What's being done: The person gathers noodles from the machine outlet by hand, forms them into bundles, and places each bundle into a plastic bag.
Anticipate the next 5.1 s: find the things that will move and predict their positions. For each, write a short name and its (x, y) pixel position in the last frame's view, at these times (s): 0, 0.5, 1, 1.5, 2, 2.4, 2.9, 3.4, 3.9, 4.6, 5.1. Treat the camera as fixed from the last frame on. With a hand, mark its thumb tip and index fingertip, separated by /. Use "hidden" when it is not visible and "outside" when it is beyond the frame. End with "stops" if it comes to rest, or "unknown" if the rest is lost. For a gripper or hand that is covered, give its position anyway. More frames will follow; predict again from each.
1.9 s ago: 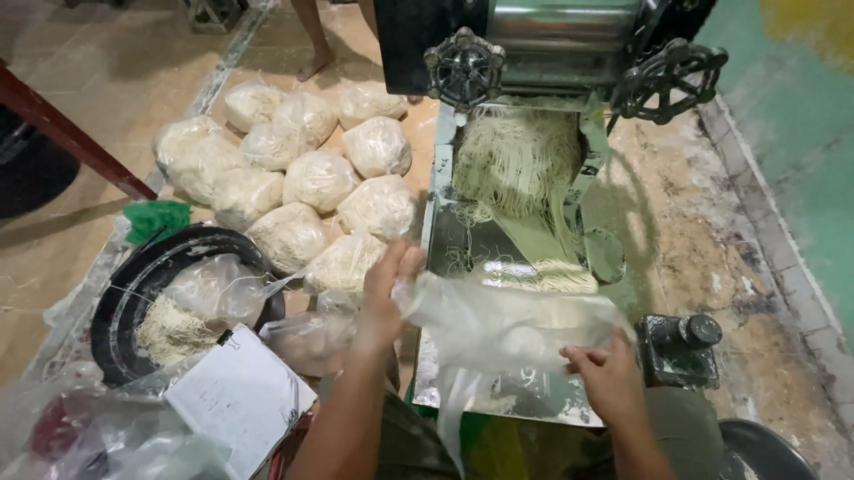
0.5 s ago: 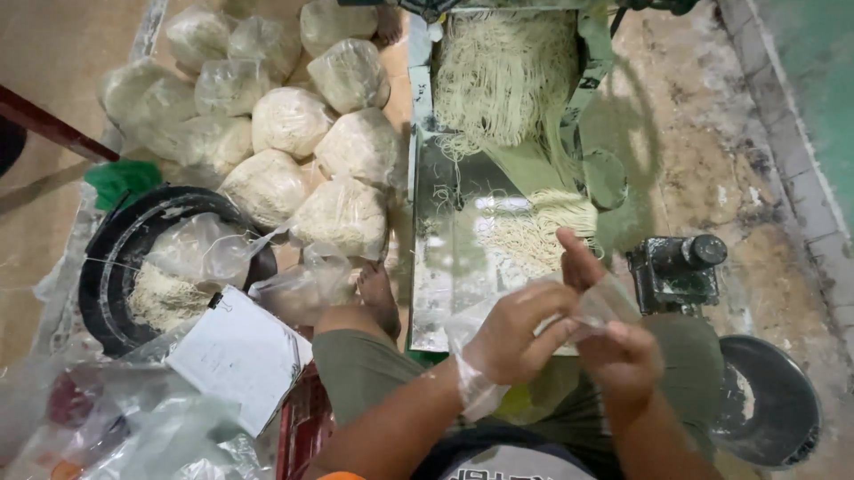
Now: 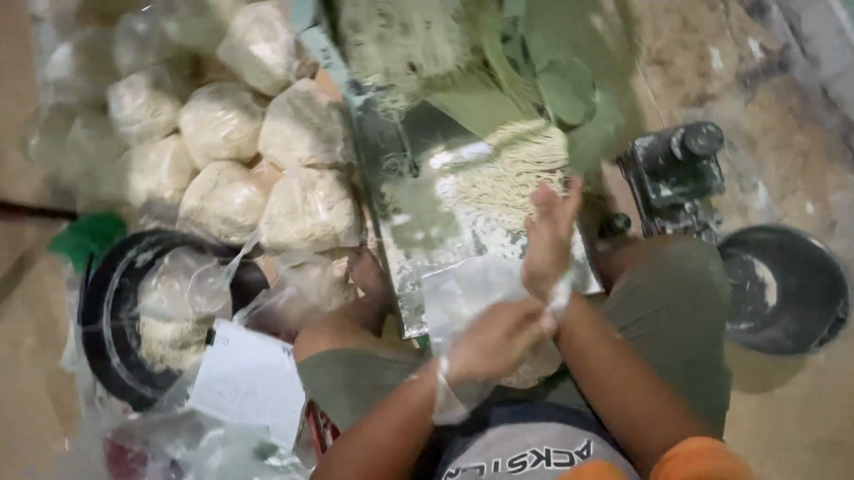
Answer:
clear plastic bag: (487, 313) (546, 284) (524, 291) (488, 318) (454, 309) (467, 322) (517, 313) (460, 320) (492, 304) (470, 311) (494, 322)
bunch of pale noodle strands: (514, 171) (513, 156) (519, 163) (498, 187) (450, 254) (426, 222) (459, 210) (452, 243) (443, 258) (471, 240) (437, 264)
left hand: (544, 308)/(544, 308) (563, 188)/(550, 124) (550, 213)/(545, 172) (505, 215)/(485, 195) (399, 314)/(401, 291) (387, 209)/(462, 205) (507, 212)/(508, 213) (413, 319)/(416, 264) (379, 216)/(402, 220) (446, 315)/(439, 246) (426, 244)/(441, 235)
right hand: (533, 203)/(579, 182) (545, 218)/(567, 212) (537, 230)/(556, 227) (511, 208)/(478, 235) (466, 213)/(465, 220) (415, 254)/(424, 264) (519, 239)/(500, 245) (466, 193)/(468, 206) (499, 316)/(483, 278) (475, 200)/(477, 215) (484, 299)/(472, 261)

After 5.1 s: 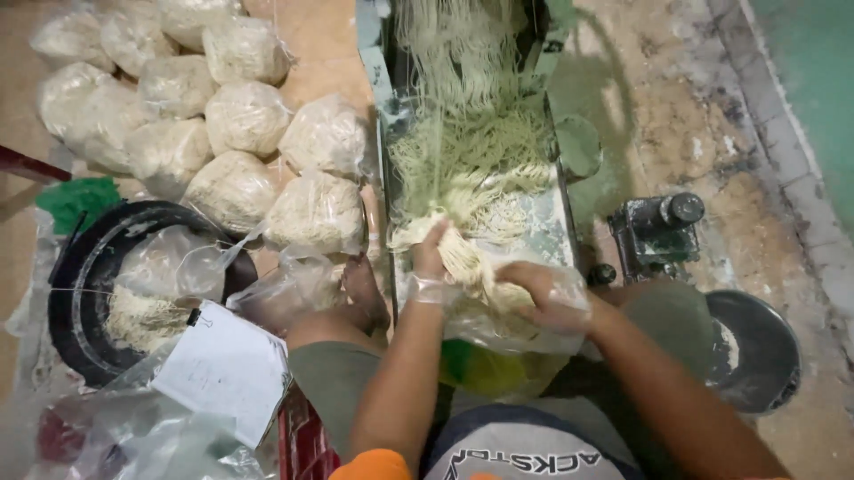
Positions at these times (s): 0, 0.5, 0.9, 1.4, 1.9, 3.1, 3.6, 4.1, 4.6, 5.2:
clear plastic bag: (504, 317) (498, 297) (498, 309) (518, 308) (491, 306) (475, 300) (508, 286) (499, 286) (483, 281) (487, 270)
bunch of pale noodle strands: (460, 256) (515, 230) (459, 218) (534, 213) (485, 213) (475, 214) (484, 223) (457, 207) (477, 210) (482, 190)
left hand: (453, 236)/(468, 231) (452, 296)/(447, 258) (393, 208)/(481, 200) (546, 275)/(539, 281) (456, 218)/(513, 221) (439, 232)/(450, 237) (459, 166)/(470, 166) (476, 210)/(475, 211) (451, 185)/(421, 173) (485, 211)/(458, 187)
right hand: (497, 295)/(491, 260) (565, 178)/(544, 177) (473, 276)/(472, 253) (555, 204)/(501, 190) (472, 236)/(476, 254) (464, 225)/(461, 230) (553, 289)/(549, 277) (610, 321)/(515, 203) (500, 195)/(527, 177) (488, 182)/(506, 176)

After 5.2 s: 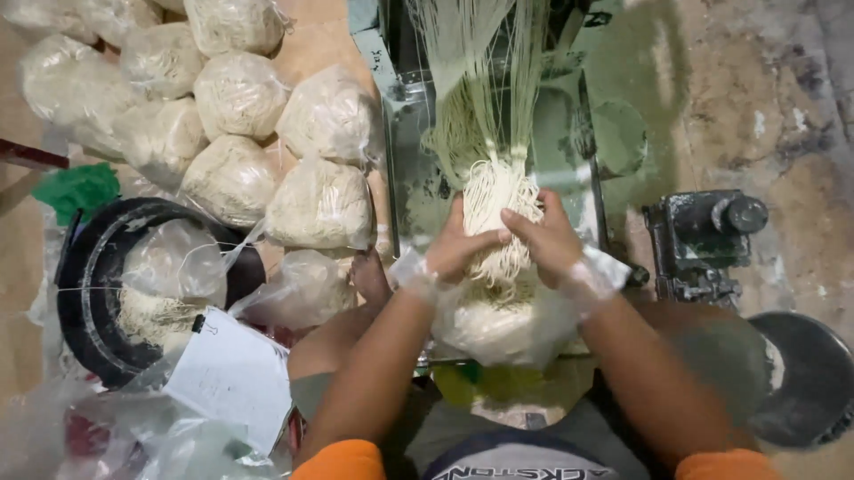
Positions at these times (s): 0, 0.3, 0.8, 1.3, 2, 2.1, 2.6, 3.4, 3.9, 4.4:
clear plastic bag: (504, 317) (534, 366) (518, 353) (492, 331) (501, 375) (499, 382) (508, 358) (516, 371) (504, 375) (493, 398)
bunch of pale noodle strands: (502, 220) (524, 296) (512, 308) (494, 303) (488, 279) (484, 276) (488, 327) (473, 278) (533, 288) (456, 276)
left hand: (504, 249)/(472, 209) (511, 359)/(510, 262) (462, 344)/(484, 319) (455, 335)/(451, 345) (460, 244)/(523, 245) (441, 223)/(495, 211) (466, 340)/(451, 352) (484, 283)/(481, 284) (453, 392)/(456, 372) (418, 256)/(500, 236)
right hand: (509, 216)/(531, 202) (541, 337)/(554, 284) (541, 361)/(531, 320) (493, 283)/(536, 248) (471, 321)/(482, 265) (485, 349)/(493, 298) (549, 350)/(546, 315) (563, 320)/(516, 264) (588, 207)/(556, 187) (430, 333)/(438, 318)

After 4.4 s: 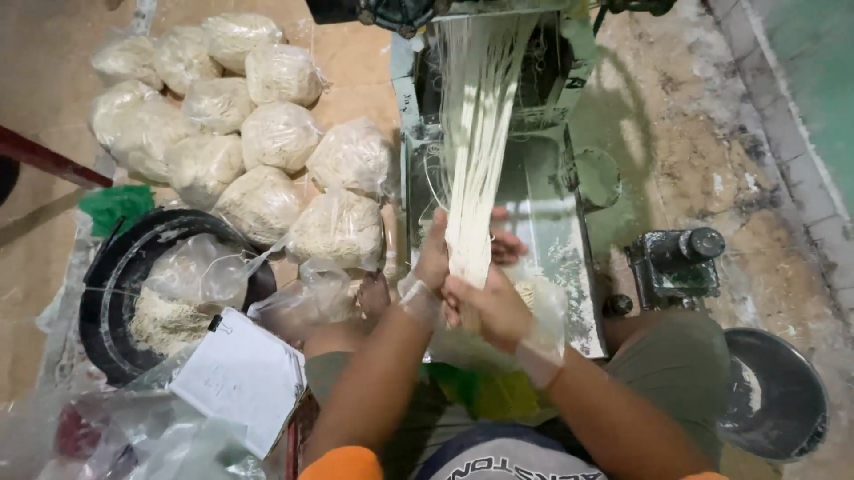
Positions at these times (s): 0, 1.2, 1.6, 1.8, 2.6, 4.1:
clear plastic bag: (496, 333) (513, 323) (511, 325) (499, 332) (512, 311) (497, 304)
bunch of pale noodle strands: (470, 233) (491, 262) (475, 272) (493, 246) (480, 251) (488, 245)
left hand: (443, 212)/(504, 207) (493, 273)/(488, 277) (469, 285)/(461, 287) (527, 259)/(522, 265) (470, 266)/(460, 269) (544, 193)/(547, 176)
right hand: (447, 278)/(453, 271) (533, 285)/(514, 241) (531, 310)/(514, 268) (482, 311)/(493, 250) (529, 288)/(525, 241) (478, 309)/(500, 293)

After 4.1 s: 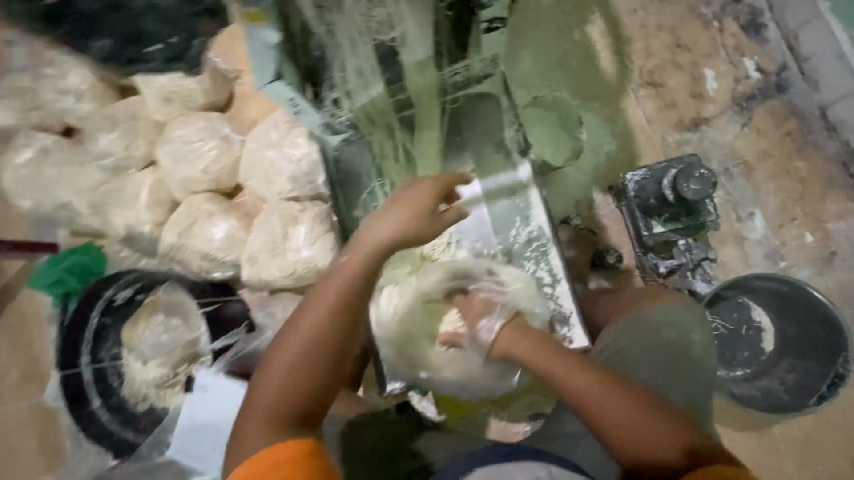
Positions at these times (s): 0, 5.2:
bunch of pale noodle strands: (434, 260) (419, 162)
left hand: (466, 212)/(470, 182) (444, 170)/(439, 162)
right hand: (434, 341)/(460, 308) (430, 342)/(444, 296)

